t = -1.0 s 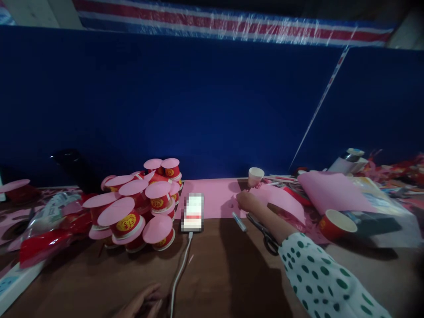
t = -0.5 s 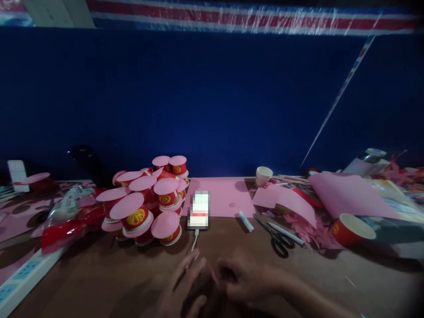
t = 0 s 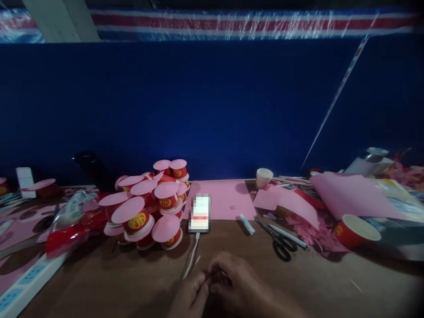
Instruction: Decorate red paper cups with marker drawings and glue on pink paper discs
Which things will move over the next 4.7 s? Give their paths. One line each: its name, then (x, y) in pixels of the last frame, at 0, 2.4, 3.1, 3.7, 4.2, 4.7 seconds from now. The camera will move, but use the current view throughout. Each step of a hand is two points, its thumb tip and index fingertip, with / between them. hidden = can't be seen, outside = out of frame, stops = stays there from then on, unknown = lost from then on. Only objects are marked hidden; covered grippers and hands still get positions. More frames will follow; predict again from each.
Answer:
right hand: (218, 285)/(212, 278) (309, 232)/(302, 235) (312, 228)/(313, 237) (316, 228)/(306, 220) (316, 226)/(315, 224) (310, 216)/(312, 218)

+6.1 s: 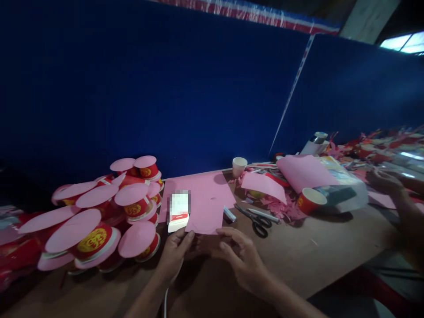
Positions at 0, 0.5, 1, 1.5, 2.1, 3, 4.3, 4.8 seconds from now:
small pink paper square: (206, 215) (207, 221) (207, 221) (222, 244) (221, 249) (216, 253) stops
white and blue glue stick: (229, 214) (229, 214) (229, 214) (229, 214) (229, 214) (229, 214) (212, 226) (210, 232)
clear glue stick cap: (214, 198) (214, 198) (214, 198) (214, 198) (214, 198) hidden (195, 229) (195, 230)
left hand: (195, 233)/(199, 231) (200, 235)/(204, 236) (198, 233)/(201, 237) (208, 248)/(213, 245) (209, 249)/(215, 245) (200, 242)/(203, 223) (194, 232)/(193, 225) (194, 230)/(193, 227)
right hand: (224, 243)/(217, 232) (221, 258)/(212, 244) (225, 251)/(218, 247) (235, 216)/(232, 212) (222, 206)/(224, 198) (208, 235)/(205, 226) (218, 233)/(214, 224) (217, 238)/(211, 231)

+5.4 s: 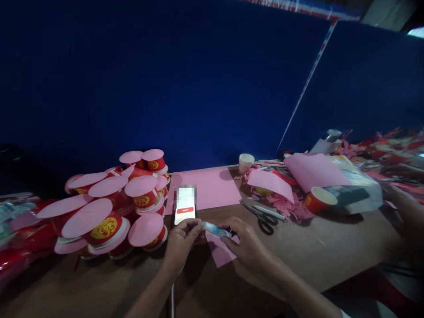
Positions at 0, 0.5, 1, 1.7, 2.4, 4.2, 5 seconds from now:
white and blue glue stick: (216, 230) (215, 232) (235, 205) (242, 185) (244, 189) stops
clear glue stick cap: (204, 225) (206, 230) (226, 204) (239, 182) stops
white marker pen: (270, 213) (270, 213) (270, 213) (270, 213) (270, 213) (270, 213) (283, 204)
left hand: (201, 226)/(200, 223) (204, 229)/(203, 226) (201, 225)/(198, 217) (209, 235)/(211, 229) (211, 240)/(215, 234) (200, 279)/(201, 265) (263, 198)/(263, 191)
right hand: (225, 236)/(218, 229) (222, 236)/(215, 229) (239, 207)/(234, 201) (246, 189)/(245, 185) (225, 231)/(220, 223) (283, 213)/(276, 205) (283, 210)/(282, 204)

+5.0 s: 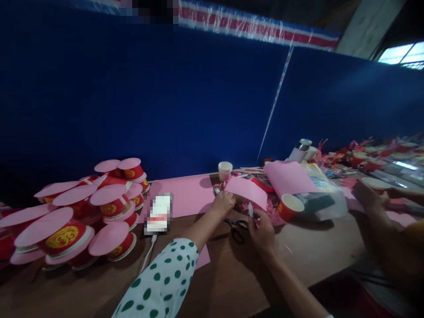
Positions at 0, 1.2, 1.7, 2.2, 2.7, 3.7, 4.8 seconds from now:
small pink paper square: (203, 256) (203, 256) (203, 256) (203, 256) (203, 256) (203, 256) (194, 252)
white marker pen: (251, 212) (193, 269) (193, 272) (194, 281) (193, 283) (238, 212) (241, 217)
light blue marker cap: hidden (166, 272) (172, 274) (176, 280) (177, 282) (230, 208) (229, 209)
left hand: (237, 206)/(238, 198) (165, 275)/(169, 270) (170, 278)/(173, 271) (173, 285)/(177, 277) (175, 284)/(179, 279) (176, 267)/(180, 251) (189, 263)/(191, 235)
right hand: (252, 217)/(251, 211) (211, 271)/(201, 264) (211, 273)/(200, 266) (207, 285)/(198, 275) (207, 286)/(192, 282) (247, 217)/(242, 209) (212, 242)/(207, 236)

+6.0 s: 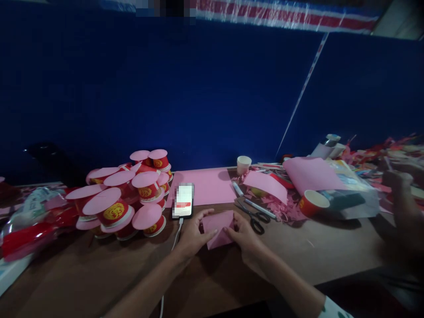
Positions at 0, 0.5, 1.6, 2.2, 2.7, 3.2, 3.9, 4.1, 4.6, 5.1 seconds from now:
small pink paper square: (219, 229) (214, 219) (202, 217) (201, 220) (203, 219) (217, 237) (215, 234) stops
black scissors: (254, 216) (254, 216) (253, 221) (220, 204) (221, 199) stops
left hand: (217, 230)/(214, 211) (213, 219)/(212, 214) (203, 217)/(204, 214) (202, 220)/(204, 216) (202, 219)/(204, 216) (213, 238)/(217, 235) (213, 237)/(217, 236) (213, 237)/(216, 236) (212, 239)/(214, 235) (211, 239)/(211, 235)
right hand: (224, 228)/(223, 215) (219, 221)/(219, 210) (264, 229)/(256, 225) (221, 209)/(222, 199) (221, 208)/(220, 196) (219, 210)/(219, 198) stops

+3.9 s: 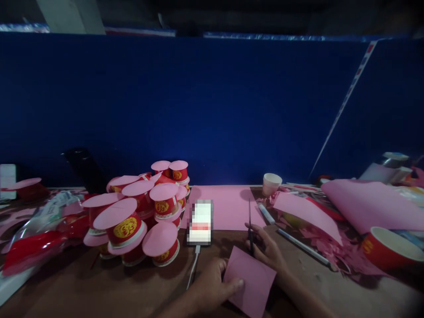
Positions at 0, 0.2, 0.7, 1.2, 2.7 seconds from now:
small pink paper square: (250, 281) (249, 280) (249, 279) (248, 277) (244, 262)
left hand: (245, 284)/(248, 282) (244, 284)/(247, 282) (242, 286)/(243, 279) (240, 285)/(239, 277) (238, 273)/(235, 267)

